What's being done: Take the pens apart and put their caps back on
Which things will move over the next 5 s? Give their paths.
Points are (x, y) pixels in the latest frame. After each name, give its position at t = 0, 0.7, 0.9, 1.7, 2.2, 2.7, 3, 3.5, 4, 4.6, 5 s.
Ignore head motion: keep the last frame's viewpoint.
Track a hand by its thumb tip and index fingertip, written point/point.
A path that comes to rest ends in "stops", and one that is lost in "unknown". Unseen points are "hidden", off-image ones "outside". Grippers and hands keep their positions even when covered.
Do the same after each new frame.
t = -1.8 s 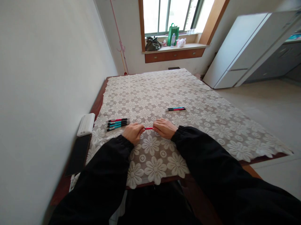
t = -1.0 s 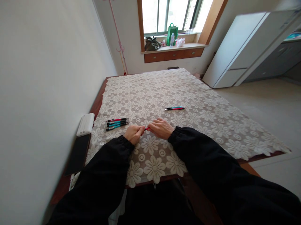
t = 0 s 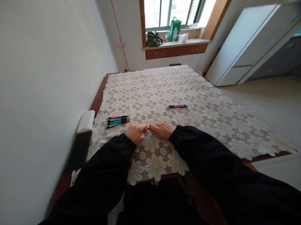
red pen barrel: (150, 128) (150, 126) (151, 126) (150, 127) (153, 125) (154, 125) (154, 123) (155, 122) stops
black pen grip tip: (146, 128) (145, 127) (145, 127) (145, 127) (146, 126) (144, 127) (141, 125) (138, 123) (143, 125) stops
left hand: (146, 129)/(145, 133) (146, 126)/(145, 132) (145, 126)/(145, 132) (146, 126)/(145, 132) (144, 126)/(145, 128) (145, 128)/(146, 126) (141, 127)/(144, 125) (137, 123)/(141, 123) (144, 126)/(148, 124) (140, 127)/(144, 125) (139, 125)/(146, 124)
right hand: (150, 130)/(152, 130) (150, 126)/(151, 125) (149, 129)/(152, 126) (151, 127)/(152, 127) (151, 126)/(152, 126) (152, 125)/(152, 126) (153, 125)/(153, 125) (155, 123)/(154, 124) (154, 124)/(153, 125) (157, 123)/(155, 123) (157, 122)/(156, 123)

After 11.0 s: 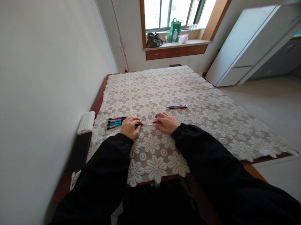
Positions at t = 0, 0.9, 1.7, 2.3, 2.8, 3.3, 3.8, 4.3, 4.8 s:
black pen grip tip: (139, 124) (140, 125) (142, 126) (140, 126) (145, 128) stops
left hand: (140, 125)/(142, 124) (143, 126)/(143, 125) (144, 127)/(145, 126) (142, 126)/(143, 125) (148, 130)/(149, 129) (148, 130)/(149, 129) (148, 130)/(149, 128) stops
right hand: (158, 124)/(157, 125) (157, 123)/(155, 124) (158, 121)/(152, 118) (156, 124)/(155, 124) (153, 128)/(151, 128) stops

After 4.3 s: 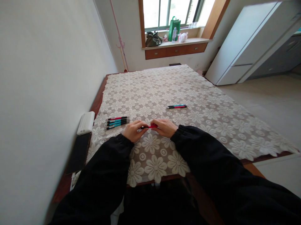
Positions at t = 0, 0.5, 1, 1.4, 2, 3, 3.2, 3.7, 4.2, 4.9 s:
red pen barrel: (153, 126) (153, 126) (151, 126) (151, 126) (152, 124) (179, 107) (179, 107) (178, 106) (179, 107) (178, 109)
black pen grip tip: (145, 127) (144, 127) (144, 127) (143, 126) (145, 125) (171, 108) (171, 108) (170, 107) (171, 108) (171, 110)
left hand: (148, 129)/(149, 127) (148, 128)/(148, 127) (147, 128)/(148, 127) (147, 127)/(148, 126) (146, 126)/(144, 125) (133, 124)/(136, 120) (133, 124)/(136, 120) (134, 123)/(137, 121) (134, 124)/(137, 121) (130, 126)/(135, 121)
right hand: (151, 129)/(151, 127) (151, 128)/(151, 127) (151, 128)/(152, 127) (151, 126)/(154, 129) (152, 124)/(155, 127) (177, 109)/(175, 108) (178, 107)/(176, 107) (177, 104)/(174, 104) (177, 104)/(175, 104) (177, 110)/(175, 110)

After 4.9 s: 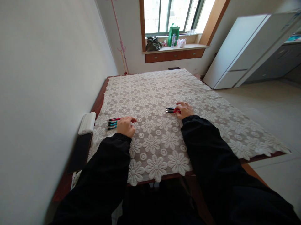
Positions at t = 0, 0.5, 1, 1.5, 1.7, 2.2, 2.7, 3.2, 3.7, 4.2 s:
red pen barrel: (177, 111) (176, 112) (174, 114) (172, 114) (173, 114) stops
black pen grip tip: (170, 111) (169, 113) (167, 115) (164, 115) (165, 115) stops
teal pen with black grip: (114, 125) (114, 125) (114, 125) (136, 126) (144, 125) (150, 121) (151, 123) (150, 122) (150, 125) (151, 129)
left hand: (131, 126)/(136, 122) (128, 126)/(132, 121) (127, 126)/(130, 122) (134, 116)/(136, 111) (138, 117)/(135, 117) (142, 121)/(137, 121) (143, 124)/(142, 122) (143, 124)/(143, 122) (146, 127)/(145, 126) (149, 131)/(150, 131)
right hand: (176, 112)/(174, 111) (175, 113)/(173, 112) (171, 111)/(169, 110) (167, 113)/(165, 113) (164, 116)/(162, 117) (158, 124)/(158, 122) (158, 123)/(164, 127) (157, 120)/(163, 127) (155, 127)/(157, 129) (152, 131)/(155, 133)

